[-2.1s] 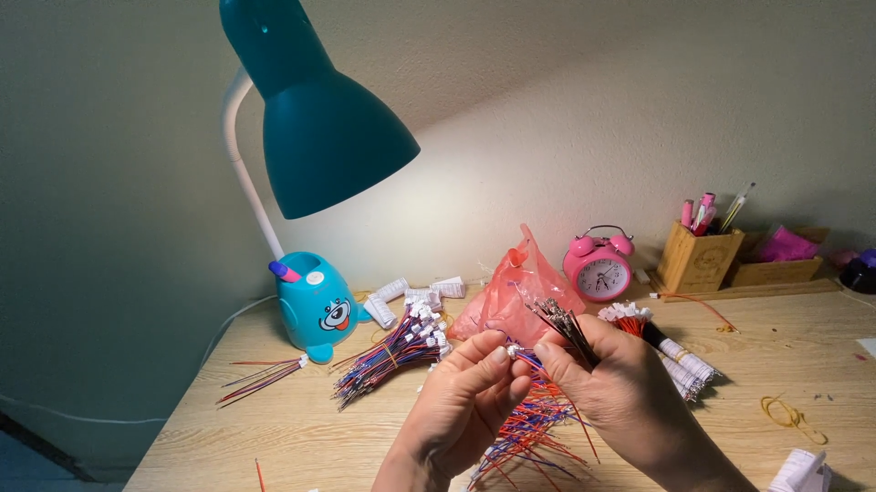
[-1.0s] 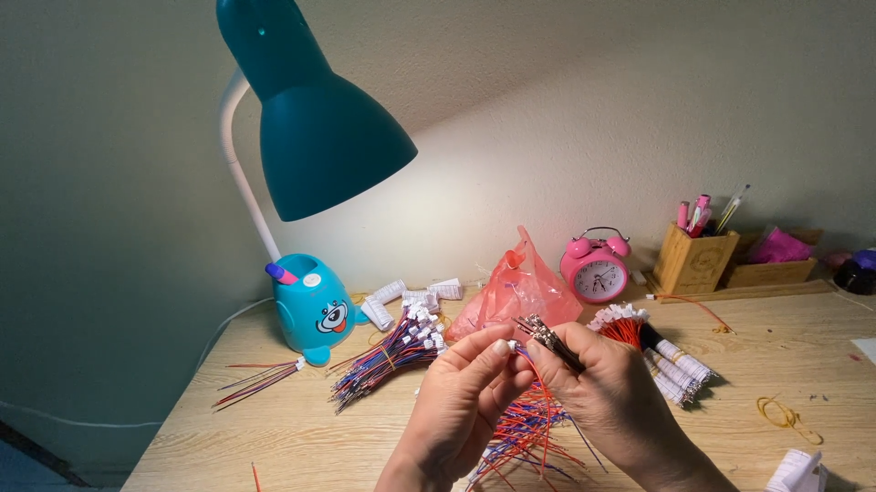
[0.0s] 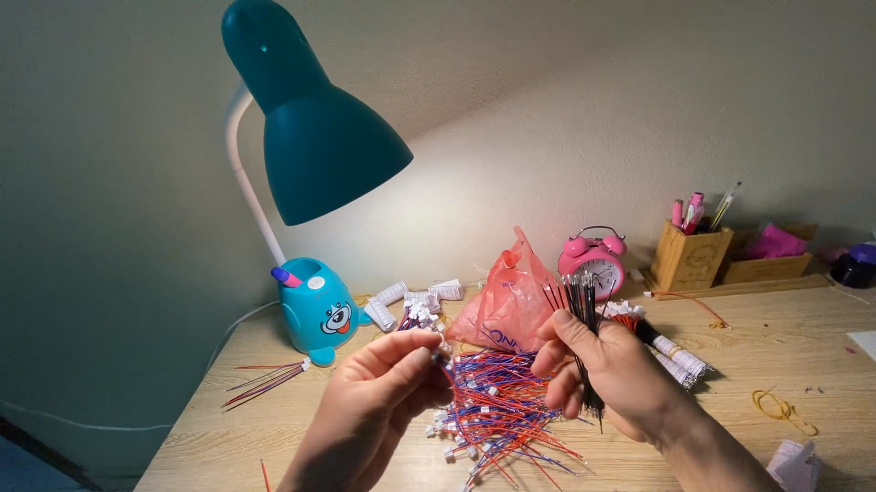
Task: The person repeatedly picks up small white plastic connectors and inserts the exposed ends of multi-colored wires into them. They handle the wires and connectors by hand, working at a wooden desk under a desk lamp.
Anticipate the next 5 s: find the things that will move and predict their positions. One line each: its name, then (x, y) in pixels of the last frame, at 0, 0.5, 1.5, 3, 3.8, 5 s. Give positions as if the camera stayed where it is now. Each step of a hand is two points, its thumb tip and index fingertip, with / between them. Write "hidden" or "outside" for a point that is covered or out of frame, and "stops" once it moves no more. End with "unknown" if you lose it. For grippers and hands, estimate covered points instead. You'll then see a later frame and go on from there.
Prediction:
bundle of black wires: (584, 335) (579, 349) (588, 335) (567, 336) (561, 344) (554, 356)
white connector with red and blue wires: hidden hidden (461, 336) (518, 359) (519, 364) (527, 364)
left hand: (426, 353)/(441, 340) outside (434, 348)/(427, 342) (505, 338)/(509, 334) (497, 343)/(507, 328) (512, 346)/(519, 336)
right hand: (559, 313)/(539, 340) (546, 331)/(546, 351) (555, 326)/(560, 359) (533, 348)/(528, 346) (546, 354)/(560, 364) (537, 361)/(542, 359)

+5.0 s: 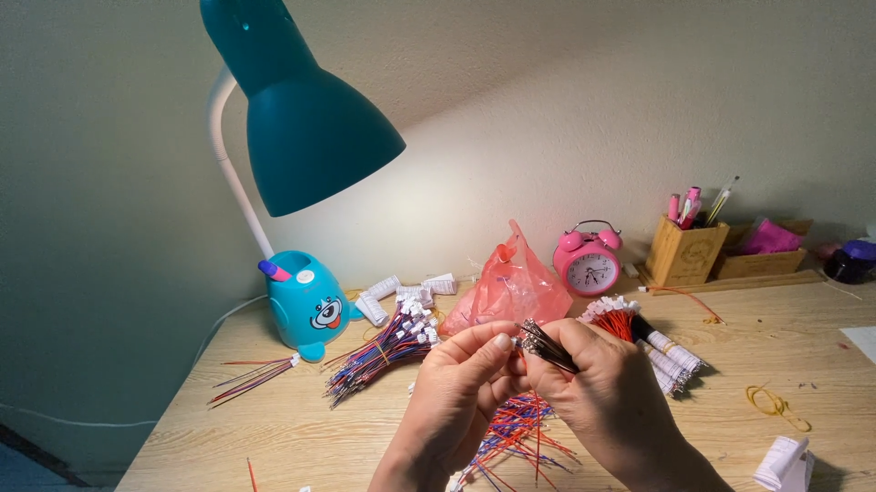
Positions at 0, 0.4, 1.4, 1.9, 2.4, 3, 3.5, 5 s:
bundle of black wires: (550, 350) (575, 325) (592, 328) (586, 330) (549, 340) (576, 325) (575, 326) (570, 336)
white connector with red and blue wires: (523, 358) (506, 346) hidden hidden hidden hidden hidden hidden
white connector with red and blue wires: hidden hidden (486, 474) (465, 378) (510, 336) (523, 355) (531, 360) (533, 364)
left hand: (507, 340)/(515, 330) (478, 335)/(488, 322) (446, 452)/(465, 437) (458, 379)/(469, 376) (503, 325)/(509, 327) (490, 342)/(508, 332) (492, 348)/(499, 339) (494, 349)/(498, 335)
right hand: (533, 355)/(538, 354) (544, 328)/(531, 354) (565, 311)/(549, 340) (557, 312)/(563, 368) (528, 347)/(525, 359) (541, 344)/(539, 348) (540, 345)/(547, 355) (545, 344)/(582, 367)

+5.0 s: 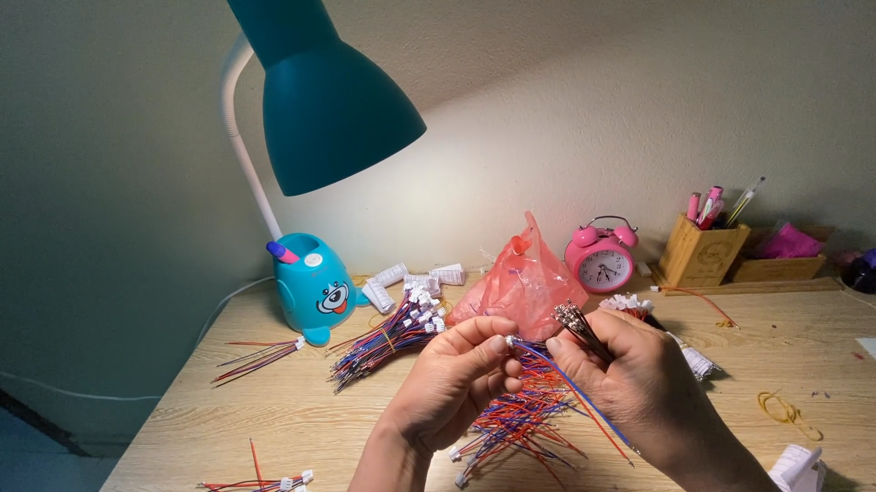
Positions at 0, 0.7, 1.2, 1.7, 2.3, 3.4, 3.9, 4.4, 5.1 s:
bundle of black wires: (584, 333) (579, 342) (579, 340) (581, 339) (570, 345) (598, 325) (599, 332) (593, 329) (571, 327)
white connector with red and blue wires: (545, 361) (555, 377) (550, 364) (552, 374) (544, 370) outside hidden hidden hidden
white connector with red and blue wires: hidden hidden hidden hidden hidden hidden (474, 462) (487, 298) (521, 343)
left hand: (505, 343)/(510, 330) (522, 351)/(531, 341) (516, 346)/(521, 335) (517, 350)/(523, 337) (522, 344)/(526, 334) outside (470, 477)/(453, 477) (475, 299)/(473, 291) (513, 330)/(516, 334)
right hand: (558, 341)/(595, 366) (543, 353)/(565, 371) (549, 351)/(567, 366) (550, 348)/(552, 350) (542, 348)/(566, 370) (584, 300)/(572, 330) (574, 312)/(579, 363) (559, 324)/(569, 365) (542, 335)/(555, 368)

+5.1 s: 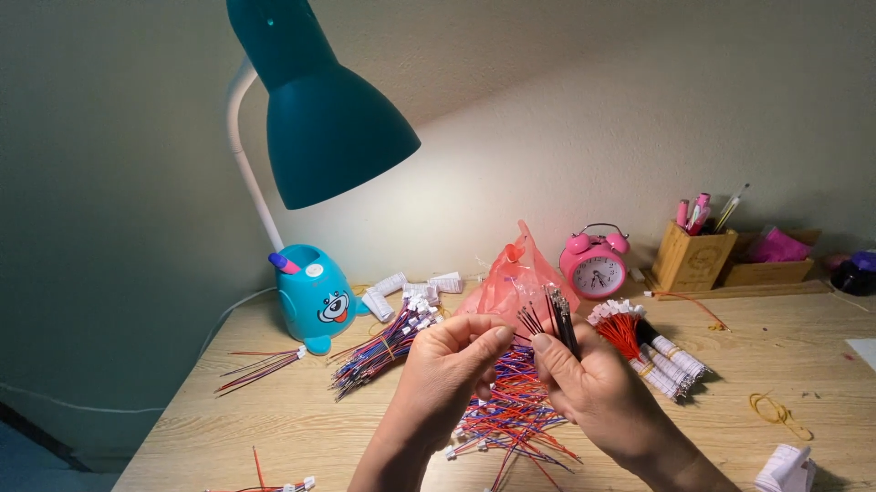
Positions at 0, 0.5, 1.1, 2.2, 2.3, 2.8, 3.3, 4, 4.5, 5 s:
bundle of black wires: (563, 328) (590, 324) (569, 342) (559, 345) (559, 346) (601, 322) (589, 326) (547, 347) (573, 331) (586, 329)
white connector with red and blue wires: (515, 344) (518, 349) (536, 361) (541, 378) (541, 378) (450, 364) hidden hidden hidden hidden
white connector with red and blue wires: (504, 471) (504, 471) (504, 471) (504, 471) (504, 471) (504, 471) (504, 471) (504, 471) (504, 471) (485, 435)
left hand: (507, 332)/(511, 336) (496, 340)/(509, 329) (512, 347)/(516, 337) (524, 354)/(529, 347) (524, 354)/(530, 347) (429, 364)/(442, 353) outside (505, 348)/(508, 361) (516, 438)/(492, 408) (472, 426)/(467, 434)
right hand: (535, 336)/(549, 368) (551, 340)/(553, 340) (550, 358)/(556, 372) (548, 363)/(566, 377) (545, 365)/(564, 378) (570, 322)/(557, 347) (566, 315)/(568, 365) (526, 360)/(526, 371) (538, 345)/(540, 351) (551, 351)/(544, 357)

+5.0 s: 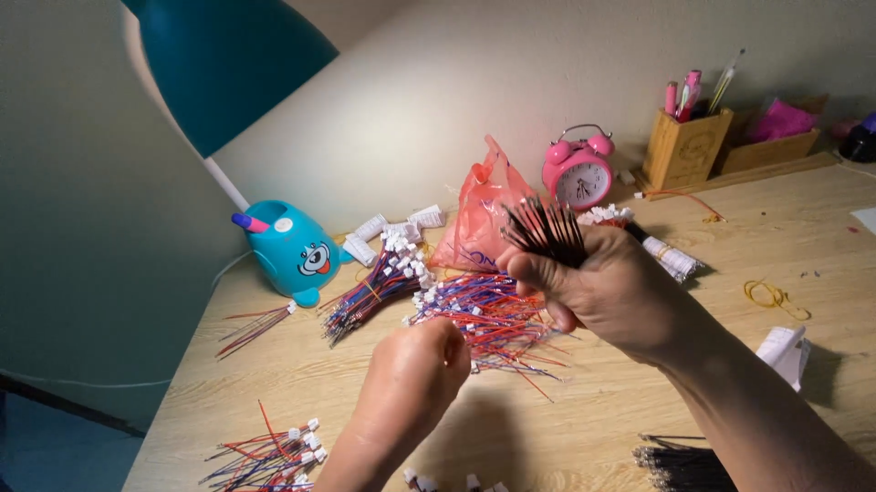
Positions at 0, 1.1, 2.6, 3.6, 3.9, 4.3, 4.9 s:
bundle of black wires: (550, 239) (544, 244) (584, 232) (544, 260) (545, 259) (545, 261) (533, 265)
white connector with red and blue wires: (468, 358) (492, 268) (524, 289) (523, 296) stops
left hand: (455, 352)/(451, 360) (478, 259)/(487, 267) (489, 275)/(490, 263) (491, 281)/(496, 265) stops
right hand: (514, 267)/(510, 274) (506, 265)/(520, 281) (551, 250)/(575, 264) (526, 278)/(550, 287) (526, 276)/(538, 281) (530, 275)/(549, 282) (520, 282)/(529, 292)

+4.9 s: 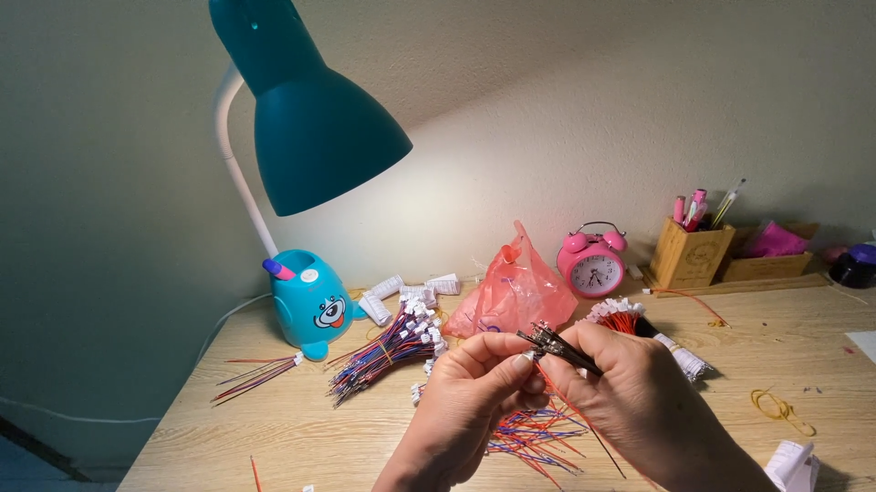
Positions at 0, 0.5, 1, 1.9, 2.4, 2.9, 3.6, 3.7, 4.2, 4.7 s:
bundle of black wires: (564, 350) (614, 323) (611, 327) (588, 340) (583, 324) (543, 302) (539, 308) (533, 309) (541, 307) (531, 315)
white connector with red and blue wires: (550, 380) (458, 432) outside hidden hidden hidden hidden hidden hidden hidden
white connector with red and blue wires: hidden hidden hidden (518, 311) (490, 323) (495, 313) (496, 318) (496, 317) (497, 324) (502, 339)
left hand: (529, 360)/(530, 348) (426, 424)/(443, 398) outside (496, 325)/(484, 321) (451, 325)/(476, 312) (487, 303)/(495, 300) (485, 305)/(493, 321) (486, 308)/(490, 317) (487, 314)/(490, 333) (488, 343)/(487, 326)
right hand: (551, 364)/(559, 376) (581, 304)/(569, 332) (583, 307)/(579, 334) (555, 337)/(564, 377) (550, 331)/(565, 375) (519, 314)/(512, 316) (514, 318)/(512, 337) (510, 318)/(505, 332) (509, 315)/(513, 324) (509, 333)/(507, 334)

